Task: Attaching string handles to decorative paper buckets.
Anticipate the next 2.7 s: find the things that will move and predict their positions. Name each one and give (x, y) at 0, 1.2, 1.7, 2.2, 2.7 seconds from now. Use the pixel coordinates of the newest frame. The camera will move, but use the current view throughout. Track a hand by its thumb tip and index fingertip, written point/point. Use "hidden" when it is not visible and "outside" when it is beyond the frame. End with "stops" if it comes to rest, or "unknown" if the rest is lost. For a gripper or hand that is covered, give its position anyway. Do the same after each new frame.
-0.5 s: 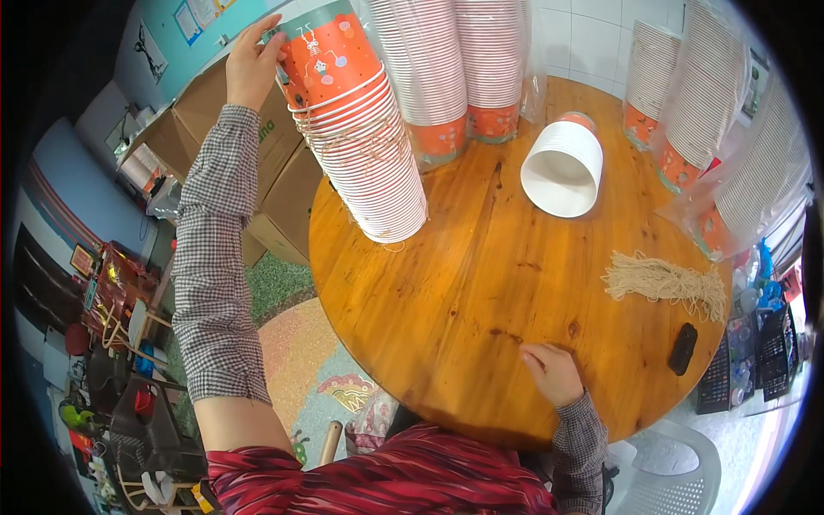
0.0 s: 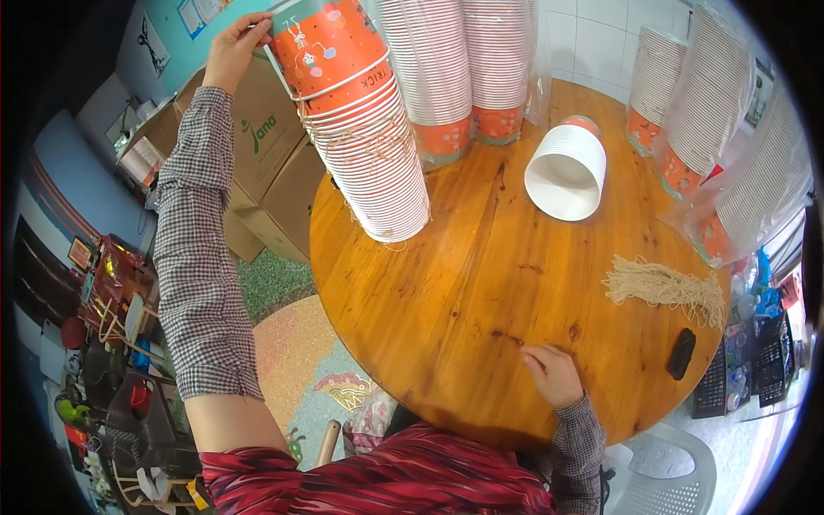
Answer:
orange decorated paper bucket: (563, 185) (563, 185) (563, 185) (568, 186) (540, 206)
short stack of nested paper buckets: (572, 144) (572, 144) (572, 144) (575, 149) (549, 148)
left hand: (266, 22)/(272, 16) (384, 110)/(394, 89) (524, 189)/(519, 182) (526, 200)/(519, 204) (496, 228)/(491, 217)
right hand: (530, 357)/(530, 349) (562, 323)/(562, 312) (582, 243)/(595, 233) (584, 213)/(591, 220) (558, 242)/(574, 216)

